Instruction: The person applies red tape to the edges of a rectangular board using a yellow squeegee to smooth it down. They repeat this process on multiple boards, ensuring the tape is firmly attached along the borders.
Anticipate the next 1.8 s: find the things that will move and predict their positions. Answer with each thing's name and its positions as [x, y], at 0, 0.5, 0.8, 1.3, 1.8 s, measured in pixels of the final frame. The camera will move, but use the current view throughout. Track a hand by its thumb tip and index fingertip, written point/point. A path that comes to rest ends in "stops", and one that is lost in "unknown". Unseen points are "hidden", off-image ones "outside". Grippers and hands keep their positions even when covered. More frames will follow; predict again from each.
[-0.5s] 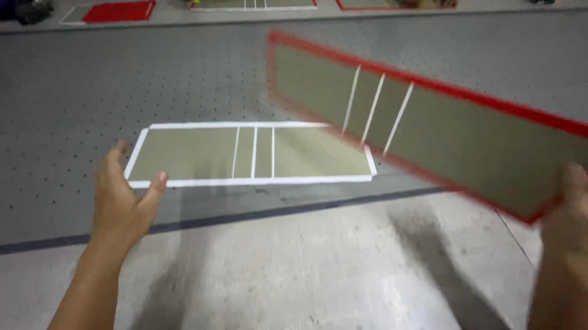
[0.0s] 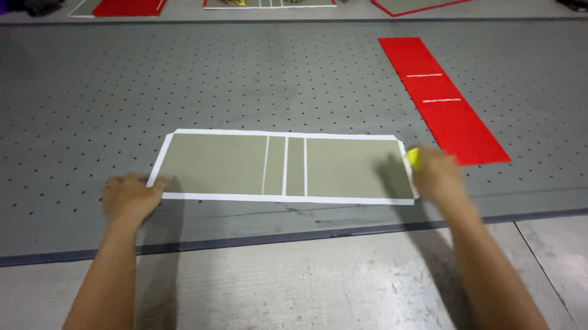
white-edged grey board: [285, 167] [293, 174] [278, 209] outside outside
yellow squeegee: [414, 159] [369, 172] [357, 208] [370, 327] outside
left hand: [168, 175]/[144, 177] [174, 185]/[159, 196] [144, 238]/[109, 233] outside outside
right hand: [430, 175]/[414, 157] [381, 184]/[370, 168] [369, 221]/[359, 205] outside outside

